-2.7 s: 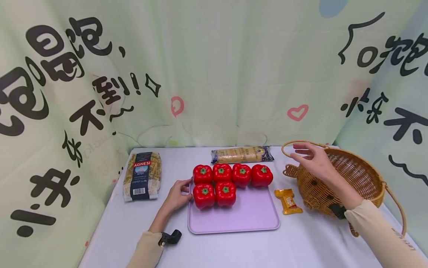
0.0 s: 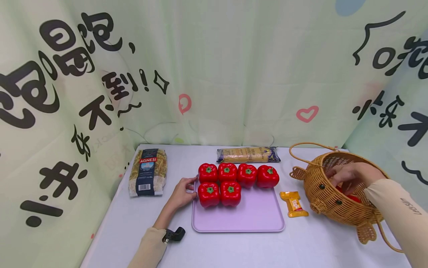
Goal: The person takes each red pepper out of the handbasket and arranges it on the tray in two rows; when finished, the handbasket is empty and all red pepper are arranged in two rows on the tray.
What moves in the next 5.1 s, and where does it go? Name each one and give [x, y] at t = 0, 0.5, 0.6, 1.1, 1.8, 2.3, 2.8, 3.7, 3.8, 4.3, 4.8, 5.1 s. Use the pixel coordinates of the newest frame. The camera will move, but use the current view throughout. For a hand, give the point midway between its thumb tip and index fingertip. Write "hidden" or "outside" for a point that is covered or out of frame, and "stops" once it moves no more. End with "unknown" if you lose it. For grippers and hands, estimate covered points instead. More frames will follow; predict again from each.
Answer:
red bell pepper: [338, 188] [336, 182] [336, 180] [340, 175] [348, 168] [352, 166] [340, 165] [314, 170] [310, 171] [296, 177] [284, 182] [275, 185]
right hand: [332, 181] [335, 175] [336, 173] [345, 165] [353, 158] [356, 155] [345, 155] [317, 162] [314, 164] [300, 170] [287, 175] [279, 177]

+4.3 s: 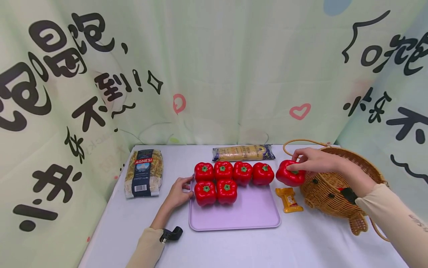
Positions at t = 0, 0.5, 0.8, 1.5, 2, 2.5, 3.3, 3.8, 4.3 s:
red bell pepper: [290, 173] [279, 179] [270, 181] [256, 189] [252, 193] [249, 195] stops
right hand: [294, 166] [281, 171] [273, 174] [260, 180] [255, 187] [252, 188] [252, 185] [263, 179] [280, 171]

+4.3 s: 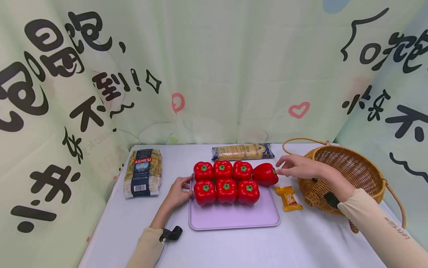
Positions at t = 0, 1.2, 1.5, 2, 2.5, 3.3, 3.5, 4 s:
right hand: [280, 170] [273, 171] [272, 170] [269, 168] [266, 168] [270, 163] [273, 160] [284, 155]

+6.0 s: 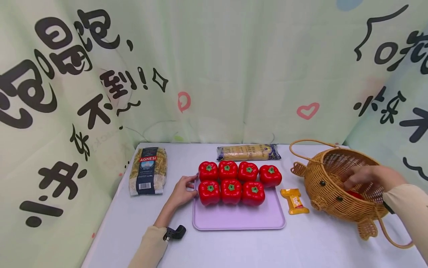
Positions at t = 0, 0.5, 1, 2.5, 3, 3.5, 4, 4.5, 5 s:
red bell pepper: [355, 196] [351, 191] [347, 187] [340, 168] [340, 160] [335, 157] [318, 164] [299, 174] [287, 189]

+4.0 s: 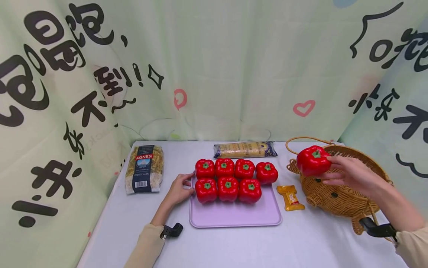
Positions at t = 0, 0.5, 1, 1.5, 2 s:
red bell pepper: [314, 162] [295, 171] [283, 186] [276, 192] [272, 193]
right hand: [330, 159] [309, 168] [297, 183] [289, 191] [284, 193]

